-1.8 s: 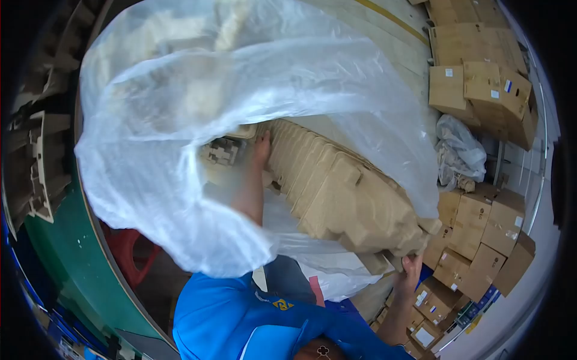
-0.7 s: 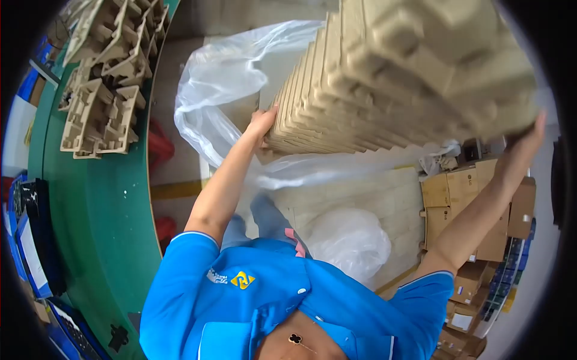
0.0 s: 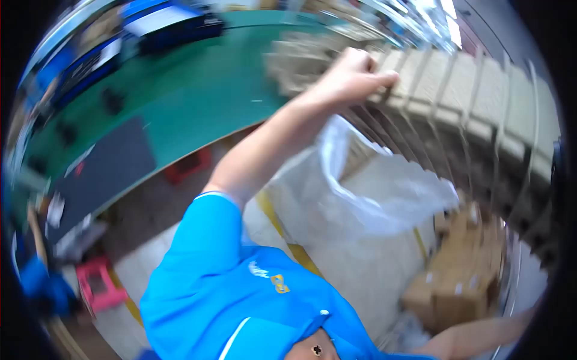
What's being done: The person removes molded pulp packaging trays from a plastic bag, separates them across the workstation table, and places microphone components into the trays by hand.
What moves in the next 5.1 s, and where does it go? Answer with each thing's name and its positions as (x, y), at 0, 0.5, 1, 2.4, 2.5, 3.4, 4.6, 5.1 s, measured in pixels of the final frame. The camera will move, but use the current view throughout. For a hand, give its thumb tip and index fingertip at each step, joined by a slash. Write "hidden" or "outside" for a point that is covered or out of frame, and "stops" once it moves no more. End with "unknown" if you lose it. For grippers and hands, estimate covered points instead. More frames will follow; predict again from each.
long stack of nested pulp trays: (464, 121) (116, 74) (134, 131) (143, 94) stops
molded pulp tray: hidden hidden hidden hidden hidden (227, 83) (237, 37) (304, 26)
molded pulp tray: hidden hidden hidden hidden hidden (252, 85) (293, 82) (308, 71)
left hand: (393, 81)/(374, 80) (86, 129)/(78, 130) (113, 184)/(102, 182) (145, 99)/(144, 103) (148, 102)/(147, 106) (219, 71)/(215, 73) (218, 48)/(212, 49) (290, 35)/(289, 33)

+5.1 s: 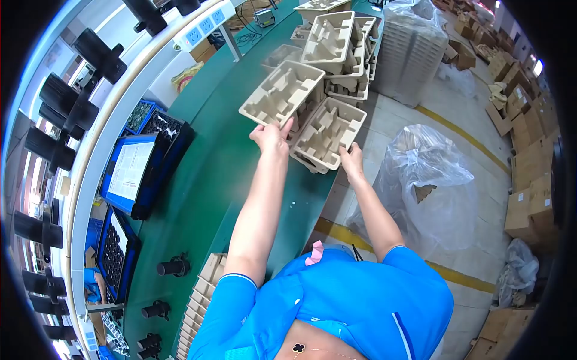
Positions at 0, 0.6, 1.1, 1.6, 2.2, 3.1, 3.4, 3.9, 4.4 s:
long stack of nested pulp trays: (202, 301) (202, 301) (202, 301) (202, 301) (202, 301) (208, 322) stops
molded pulp tray: (282, 94) (274, 96) (279, 95) (287, 96) (289, 102) (281, 105) stops
molded pulp tray: hidden hidden hidden hidden hidden (234, 273) (236, 263) (253, 233) (232, 231)
left hand: (276, 122)/(272, 118) (272, 117)/(260, 127) (257, 111)/(256, 111) (269, 118)/(268, 119) (253, 114)/(250, 112) (216, 305)/(213, 305) (214, 302)/(207, 301) (212, 302)/(201, 298) (214, 294)/(202, 294)
right hand: (340, 146)/(344, 144) (349, 140)/(354, 141) (352, 153)/(359, 147) (347, 150)/(343, 149) (353, 150)/(351, 149) (237, 270)/(243, 269) (239, 258)/(244, 258) (260, 226)/(265, 227) (234, 229)/(236, 217)

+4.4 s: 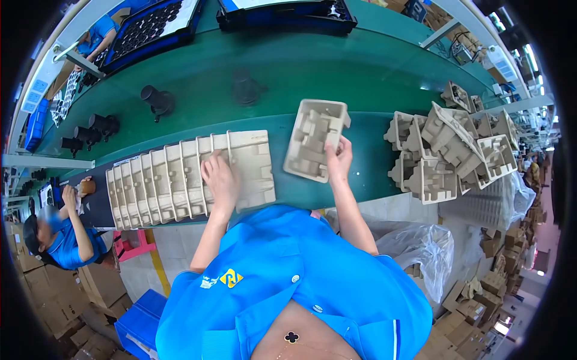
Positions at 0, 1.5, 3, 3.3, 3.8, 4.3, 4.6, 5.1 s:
molded pulp tray: (316, 139) (324, 143) (324, 143) (324, 143) (324, 143) (324, 143) (328, 134) (352, 76)
black microphone with ring mount: (246, 88) (319, 146) (327, 152) (322, 160) (326, 138) (319, 147) (321, 146) (347, 81)
left hand: (235, 167)/(224, 155) (281, 169)/(313, 186) (294, 196)/(272, 150) (294, 194)/(288, 153) (269, 161)/(268, 130) (263, 162)/(261, 145) (240, 168)/(227, 154) (240, 167)/(230, 152)
right hand: (325, 143)/(334, 136) (321, 166)/(338, 108) (368, 160)/(369, 118) (349, 163)/(353, 133) (338, 159)/(334, 136) (341, 153)/(330, 130) (341, 152)/(334, 146) (361, 83)/(356, 77)

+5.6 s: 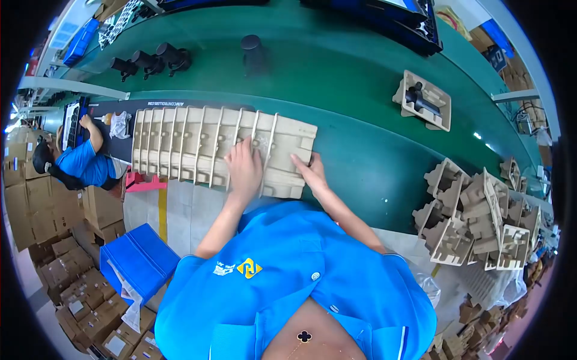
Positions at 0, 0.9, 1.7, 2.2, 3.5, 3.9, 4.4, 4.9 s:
long stack of nested pulp trays: (221, 148) (153, 146) stops
molded pulp tray: hidden (325, 160) (336, 147) (354, 153) stops
molded pulp tray: hidden (347, 168) (365, 177) (382, 206) (182, 129) stops
molded pulp tray: hidden (374, 177) (392, 193) (402, 229) (376, 208) stops
pair of nested pulp trays: hidden (267, 148) (257, 138) stops
black microphone with ring mount: (254, 54) (254, 54) (254, 54) (254, 54) (254, 54) (254, 54) (289, 69) (373, 191)
left hand: (256, 152)/(250, 137) (264, 143)/(251, 120) (325, 142)/(334, 114) (388, 227)/(397, 200) (213, 140)/(189, 114) (294, 183)/(301, 168) (253, 119)/(275, 112) (310, 188)/(325, 166)
right hand: (292, 158)/(302, 154) (380, 176)/(376, 174) (402, 198)/(398, 192) (399, 234)/(392, 224) (393, 233)/(394, 233) (278, 70)/(302, 41) (326, 86)/(344, 41) (415, 226)/(443, 168)

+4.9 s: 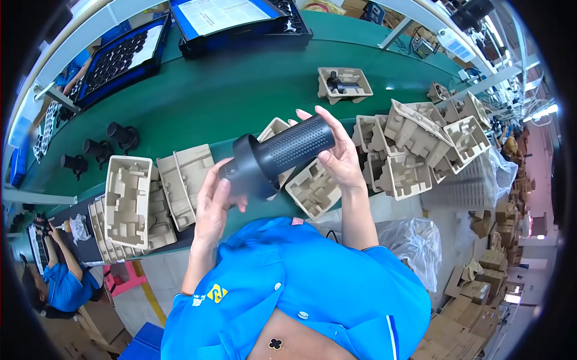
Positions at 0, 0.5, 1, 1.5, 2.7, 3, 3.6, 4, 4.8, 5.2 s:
molded pulp tray: (275, 139) (275, 139) (275, 139) (275, 139) (275, 139) (275, 139) (277, 113) (321, 78) (335, 79) (335, 79)
molded pulp tray: (316, 187) (316, 187) (316, 187) (316, 187) (316, 187) (316, 187) (326, 176) (322, 172) (270, 168) (270, 168)
black microphone with ring mount: (275, 157) (279, 158) (279, 160) (280, 170) (273, 161) (271, 164) (272, 121) (316, 82) (332, 79) (332, 79)
black microphone with ring mount: (124, 136) (124, 136) (124, 136) (124, 136) (124, 136) (124, 136) (124, 136) (124, 136) (124, 136) (164, 105)
left hand: (226, 179)/(234, 162) (256, 200)/(236, 163) (253, 198)/(231, 160) (259, 200)/(229, 154) (257, 183)/(244, 169) (251, 191)/(245, 191) (248, 130)/(240, 126) (295, 79)/(292, 74) (126, 116)/(116, 111) (167, 102)/(170, 87)
right hand: (319, 156)/(316, 106) (322, 148)/(320, 105) (315, 153)/(317, 113) (302, 182)/(310, 127) (297, 161)/(283, 143) (290, 163)/(272, 148) (343, 178)/(362, 168) (326, 190)/(322, 194) (314, 201)/(316, 197) (308, 170)/(311, 158)

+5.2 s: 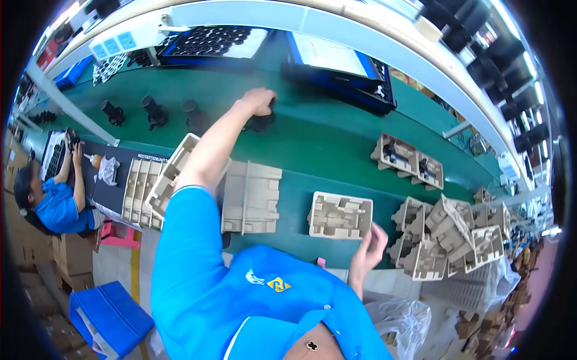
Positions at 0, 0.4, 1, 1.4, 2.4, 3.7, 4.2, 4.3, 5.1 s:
molded pulp tray: (341, 215) (341, 215) (341, 215) (341, 215) (341, 215) (350, 216) (364, 146) (376, 145) (394, 151)
black microphone with ring mount: (261, 115) (352, 197) (384, 223) (377, 225) (359, 228) (347, 219) (360, 147) (373, 146) (393, 152)
left hand: (265, 114)/(273, 102) (358, 202)/(382, 150) (330, 223)/(350, 234) (332, 238)/(331, 211) (329, 246)/(333, 211) (316, 210)/(310, 210) (336, 135)/(331, 132) (350, 135)/(345, 133) (267, 157)/(262, 136)
right hand: (369, 234)/(375, 226) (342, 198)/(377, 164) (410, 233)/(403, 183) (408, 231)/(401, 188) (387, 231)/(377, 206) (348, 223)/(355, 206) (361, 235)/(366, 227) (361, 233)/(367, 225) (276, 207)/(285, 192)

